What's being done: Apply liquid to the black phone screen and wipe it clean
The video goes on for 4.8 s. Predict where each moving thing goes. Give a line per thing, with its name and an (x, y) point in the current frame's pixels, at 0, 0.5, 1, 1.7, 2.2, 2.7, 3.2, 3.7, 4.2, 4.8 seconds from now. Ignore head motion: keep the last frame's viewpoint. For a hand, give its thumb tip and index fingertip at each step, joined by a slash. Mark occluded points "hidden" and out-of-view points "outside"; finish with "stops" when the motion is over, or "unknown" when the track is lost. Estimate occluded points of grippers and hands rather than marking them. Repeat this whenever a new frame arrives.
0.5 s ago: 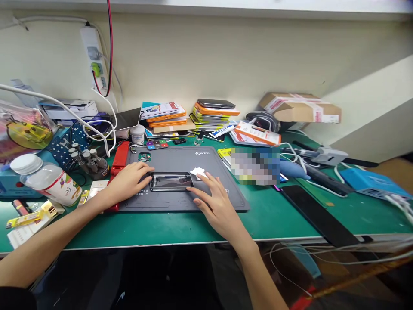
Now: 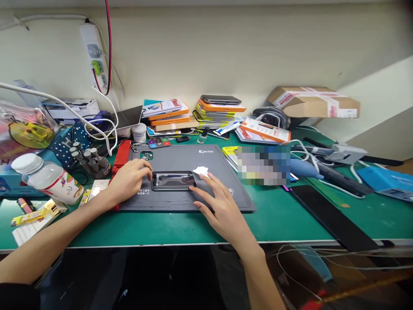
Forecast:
small white wipe: (201, 171) (201, 171) (201, 171) (201, 171) (201, 171) (201, 171) (195, 177) (182, 192) (188, 192) (180, 187)
left hand: (139, 175)/(149, 180) (143, 176)/(156, 181) (150, 180)/(161, 182) (146, 180)/(161, 186) (144, 180)/(164, 184) (146, 173)/(151, 175) (143, 173)/(148, 174) (144, 174)/(148, 174) (146, 175)/(150, 176) (144, 175)/(145, 178)
right hand: (195, 202)/(190, 188) (195, 202)/(190, 188) (193, 204)/(189, 187) (191, 206)/(188, 186) (190, 205)/(187, 186) (207, 188)/(200, 178) (200, 176)/(200, 180) (187, 191)/(182, 184) (192, 189)/(188, 185) (184, 180)/(183, 184)

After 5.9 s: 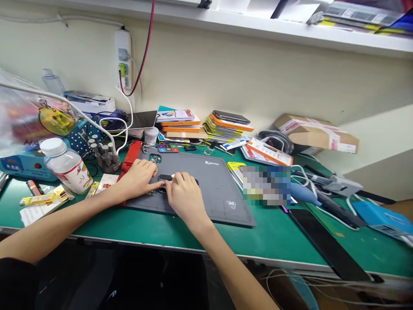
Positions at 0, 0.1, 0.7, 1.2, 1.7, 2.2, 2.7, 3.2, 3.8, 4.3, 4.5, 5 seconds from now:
small white wipe: (173, 177) (166, 176) (182, 187) (176, 190) (182, 195) (193, 189) (167, 184) (173, 185) (157, 186) (158, 188) (157, 182) (164, 193)
left hand: (162, 179)/(153, 178) (154, 173)/(151, 176) (154, 172)/(152, 173) (150, 170)/(154, 171) (147, 174)/(160, 167) stops
right hand: (164, 182)/(167, 185) (159, 180)/(162, 184) (178, 189)/(182, 180) (174, 191)/(175, 181) (181, 190)/(181, 184) (195, 190)/(192, 181) (171, 185)/(172, 175) (170, 185)/(173, 178) (160, 183)/(159, 176) (161, 185)/(160, 174) (159, 183)/(159, 173) (165, 192)/(165, 180)

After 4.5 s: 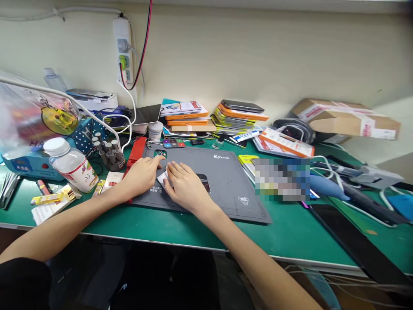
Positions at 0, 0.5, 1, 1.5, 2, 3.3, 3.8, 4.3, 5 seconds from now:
small white wipe: (163, 179) (170, 190) (195, 197) (195, 189) (208, 192) (215, 191) (215, 189) (216, 184) (218, 185)
left hand: (152, 170)/(164, 159) (153, 170)/(164, 161) (153, 170)/(164, 161) (165, 175)/(169, 167) (171, 191)/(174, 169) (169, 188)/(171, 179) (170, 187)/(172, 178) (170, 186)/(172, 177) (170, 187)/(174, 169)
right hand: (165, 180)/(165, 169) (172, 189)/(171, 176) (197, 198)/(198, 184) (199, 188)/(199, 179) (211, 191)/(206, 183) (203, 189)/(198, 180) (204, 191)/(199, 181) (208, 190)/(204, 172) (208, 191)/(204, 174)

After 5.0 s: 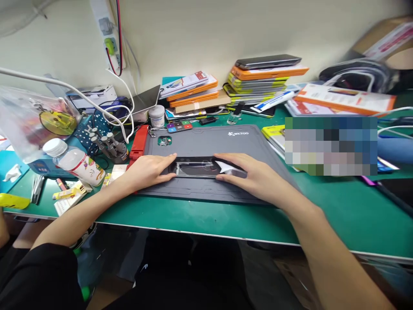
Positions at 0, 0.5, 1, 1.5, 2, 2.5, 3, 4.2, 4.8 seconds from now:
black smartphone: (196, 167) (196, 167) (196, 167) (196, 167) (196, 167) (196, 167) (196, 167) (191, 166) (177, 162)
small white wipe: (226, 167) (225, 167) (227, 167) (232, 165) (232, 164) (231, 164) (231, 164) (238, 154) (238, 154)
left hand: (172, 174)/(175, 155) (171, 174)/(173, 162) (173, 174)/(172, 164) (172, 174)/(174, 162) (174, 177)/(174, 164) (174, 175)/(177, 166) (173, 175)/(180, 173) (173, 176)/(181, 149) (161, 171)/(166, 147)
right hand: (215, 174)/(211, 156) (215, 174)/(210, 156) (215, 174)/(210, 159) (234, 162)/(224, 163) (234, 162)/(229, 166) (234, 164)/(228, 166) (231, 163)/(229, 166) (252, 151)/(239, 133) (196, 169)/(188, 145)

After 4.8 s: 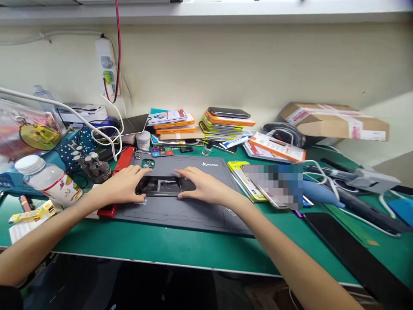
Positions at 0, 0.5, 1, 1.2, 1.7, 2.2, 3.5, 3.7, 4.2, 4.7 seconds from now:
left hand: (144, 194)/(151, 170) (150, 196)/(154, 177) (150, 194)/(155, 186) (148, 196)/(155, 188) (148, 188)/(155, 185) (156, 188)/(155, 184) (155, 197)/(156, 183) stops
right hand: (177, 195)/(172, 171) (179, 197)/(173, 177) (186, 192)/(179, 189) (187, 191)/(178, 189) (190, 194)/(180, 191) (189, 193)/(180, 188) (191, 194)/(182, 190) stops

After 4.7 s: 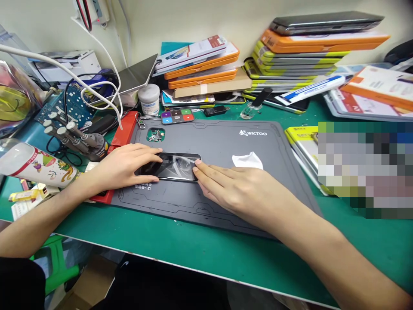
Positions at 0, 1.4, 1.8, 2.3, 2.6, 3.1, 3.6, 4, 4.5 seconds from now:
left hand: (157, 182)/(161, 162) (157, 180)/(166, 151) (159, 181)/(166, 133) (159, 180)/(167, 139) (158, 168)/(166, 146) (159, 169)/(165, 149) (160, 179)/(165, 149) stops
right hand: (209, 179)/(196, 173) (214, 177)/(198, 173) (213, 179)/(195, 176) (211, 180)/(194, 174) (212, 170)/(197, 168) (202, 171)/(199, 151) (197, 174)/(194, 149) stops

